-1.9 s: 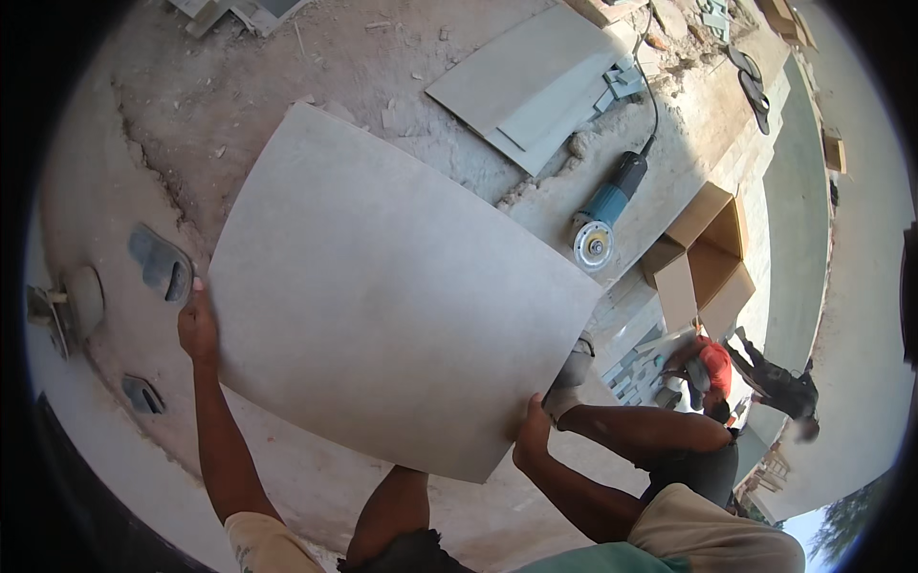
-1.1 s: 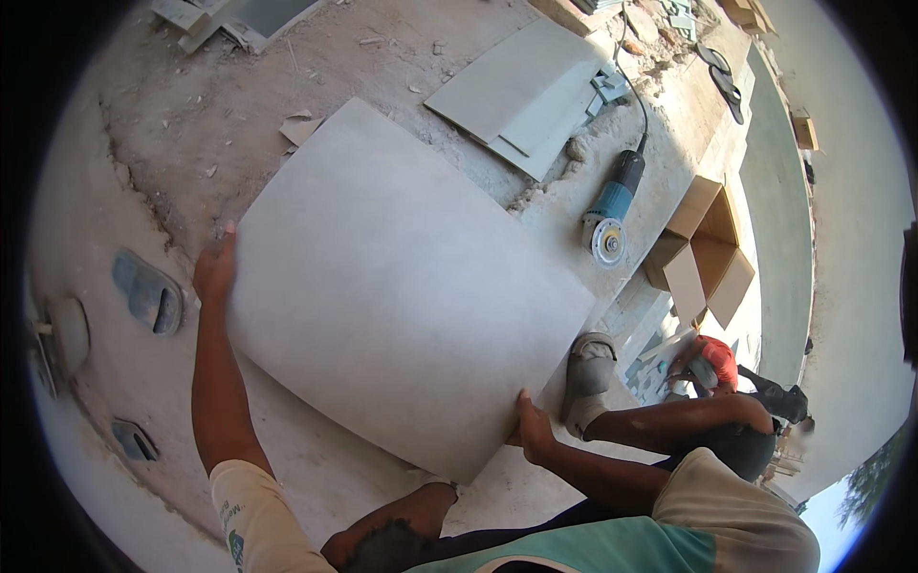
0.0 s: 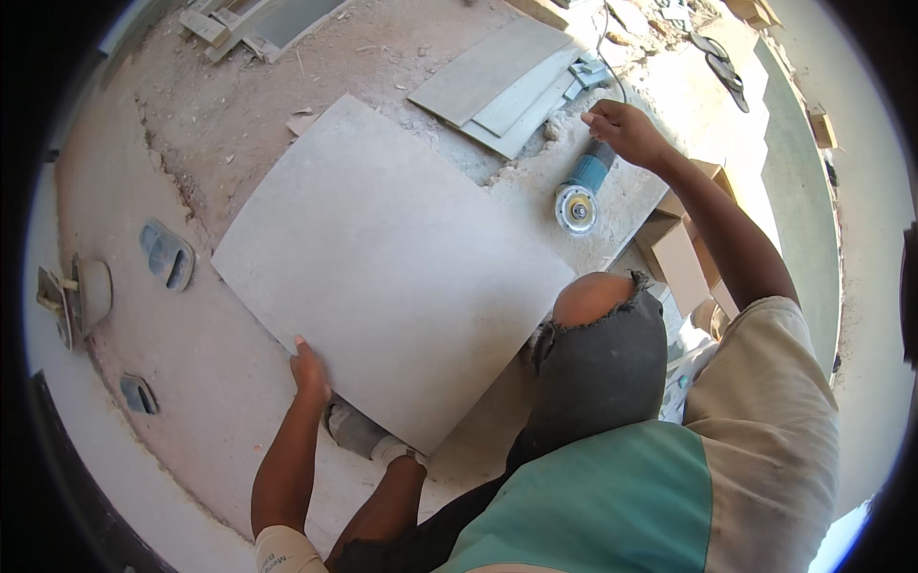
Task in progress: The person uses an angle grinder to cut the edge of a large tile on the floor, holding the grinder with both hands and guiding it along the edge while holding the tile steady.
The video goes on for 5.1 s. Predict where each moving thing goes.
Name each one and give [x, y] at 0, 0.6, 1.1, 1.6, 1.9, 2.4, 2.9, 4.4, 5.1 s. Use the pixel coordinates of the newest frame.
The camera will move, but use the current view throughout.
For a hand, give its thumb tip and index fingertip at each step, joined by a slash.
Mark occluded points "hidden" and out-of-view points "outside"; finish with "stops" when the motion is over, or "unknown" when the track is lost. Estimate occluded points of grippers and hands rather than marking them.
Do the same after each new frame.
blue angle grinder: [590, 173] [586, 182] [586, 207] [453, 175] [380, 118] [415, 64] [489, 67] [351, 124] [340, 126]
left hand: [298, 336]/[308, 349] [301, 347]/[311, 366] [301, 336]/[305, 358] [404, 230]/[383, 238] [385, 85]/[387, 98] [358, 89]/[385, 99] [526, 161]/[515, 156] [461, 295]/[379, 268] [462, 300]/[379, 273]
right hand: [584, 118]/[591, 124] [608, 187]/[579, 150] [608, 232]/[613, 201] [482, 202]/[478, 189] [396, 139]/[404, 150] [393, 116]/[409, 100] [467, 104]/[484, 102] [338, 149]/[367, 136] [330, 147]/[360, 133]

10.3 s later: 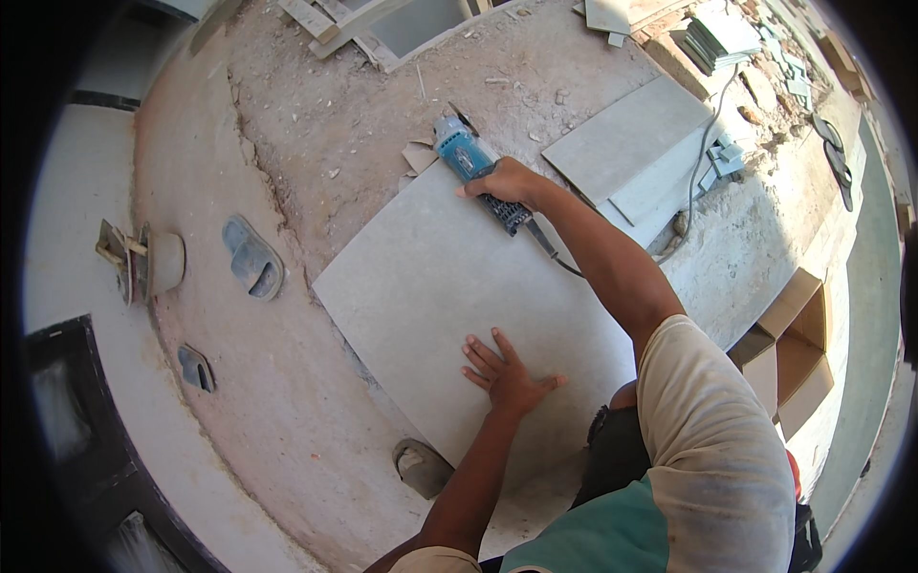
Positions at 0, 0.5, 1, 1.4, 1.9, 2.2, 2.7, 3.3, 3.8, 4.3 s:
blue angle grinder: [475, 169] [475, 169] [475, 171] [476, 171] [479, 173] [480, 174] [483, 177] [485, 178] [487, 180] [491, 183]
right hand: [462, 196]/[492, 184] [462, 195]/[494, 182] [462, 200]/[494, 183] [463, 201]/[497, 183] [468, 201]/[498, 187] [468, 203]/[501, 188] [469, 206]/[504, 186] [474, 209]/[508, 189] [476, 213]/[508, 192] [480, 214]/[508, 203]

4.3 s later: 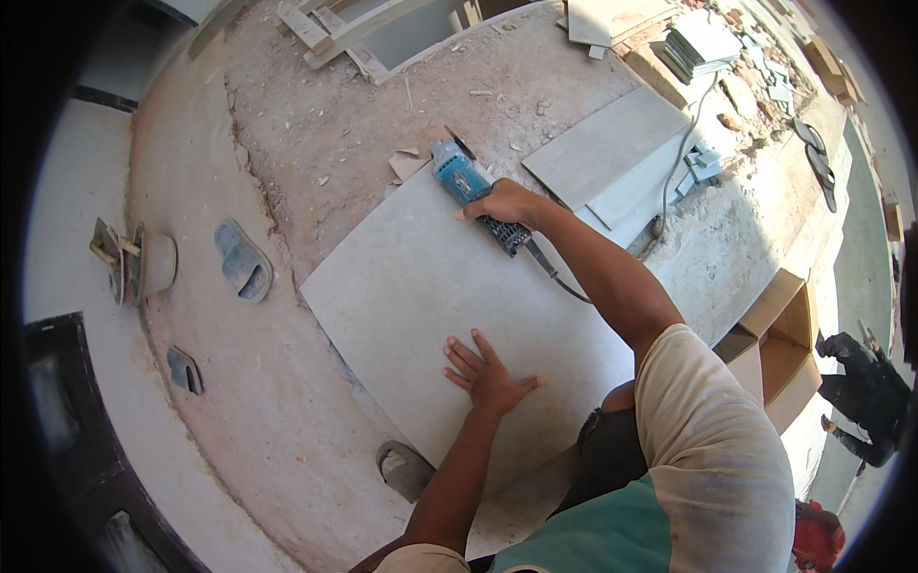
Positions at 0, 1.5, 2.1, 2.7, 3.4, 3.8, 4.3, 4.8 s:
blue angle grinder: [473, 191] [480, 200] [482, 201] [485, 205] [490, 208] [492, 210] [495, 213] [499, 218]
right hand: [462, 219]/[490, 210] [469, 228]/[500, 211] [473, 231]/[504, 211] [476, 236]/[506, 216] [481, 240]/[511, 218] [482, 242]/[512, 220] [485, 245]/[514, 224] [489, 249]/[517, 230]

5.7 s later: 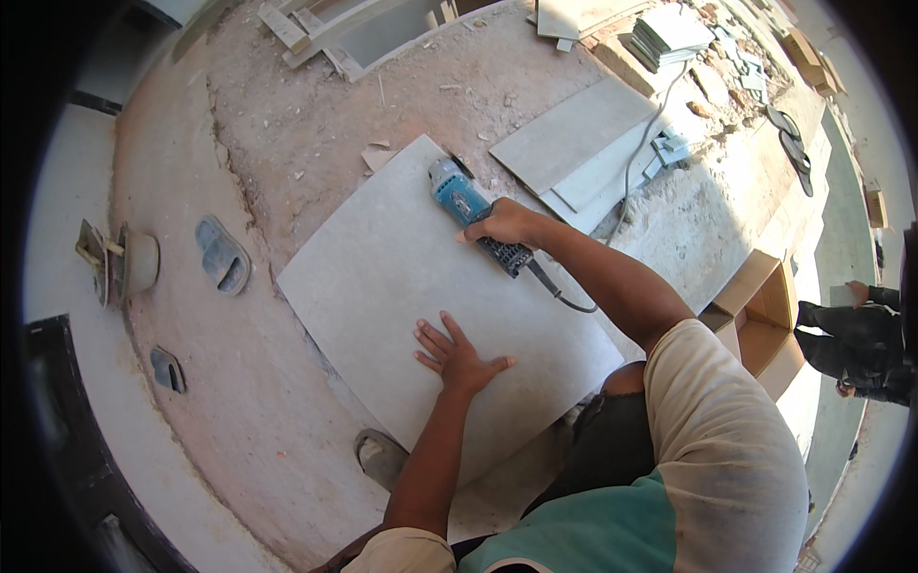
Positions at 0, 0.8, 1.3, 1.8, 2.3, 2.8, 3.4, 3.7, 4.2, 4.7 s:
blue angle grinder: [472, 211] [479, 218] [479, 221] [439, 184] [426, 172] [427, 171] [417, 172] [429, 164] stops
right hand: [464, 241]/[488, 227] [470, 249]/[497, 235] [470, 252]/[498, 241] [426, 215]/[453, 203] [411, 198]/[439, 191] [414, 198]/[442, 187] [407, 198]/[434, 186] [417, 191]/[446, 181] stops

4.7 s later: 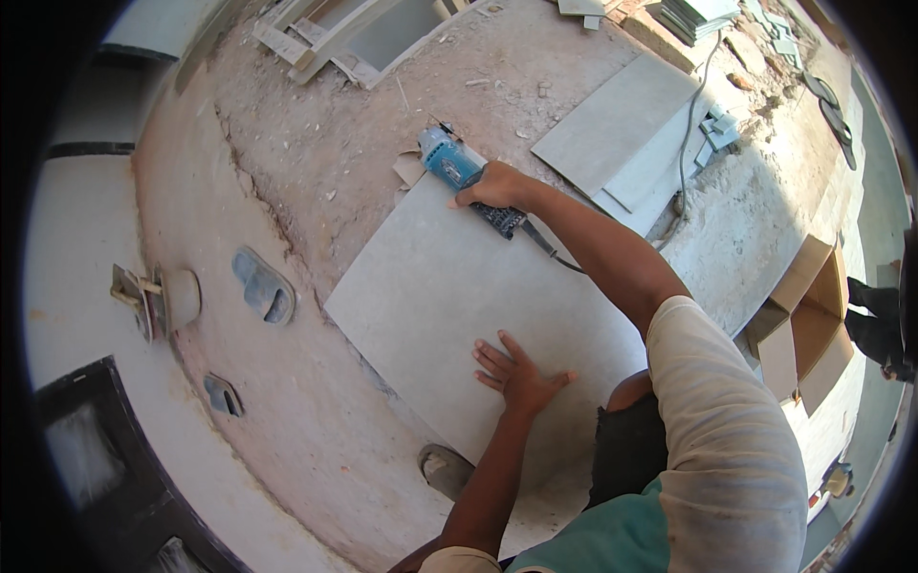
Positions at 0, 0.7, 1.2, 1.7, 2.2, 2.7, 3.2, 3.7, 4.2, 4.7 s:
blue angle grinder: [465, 176] [471, 181] [478, 186] [487, 194] [498, 203] [506, 210] [511, 216] [506, 210] [518, 220] [529, 230]
right hand: [455, 209]/[485, 187] [462, 214]/[491, 193] [471, 220]/[498, 196] [481, 228]/[507, 204] [491, 237]/[518, 213] [503, 247]/[526, 222] [508, 252]/[531, 235] [502, 248]/[526, 224] [514, 258]/[539, 239] [527, 272]/[550, 242]

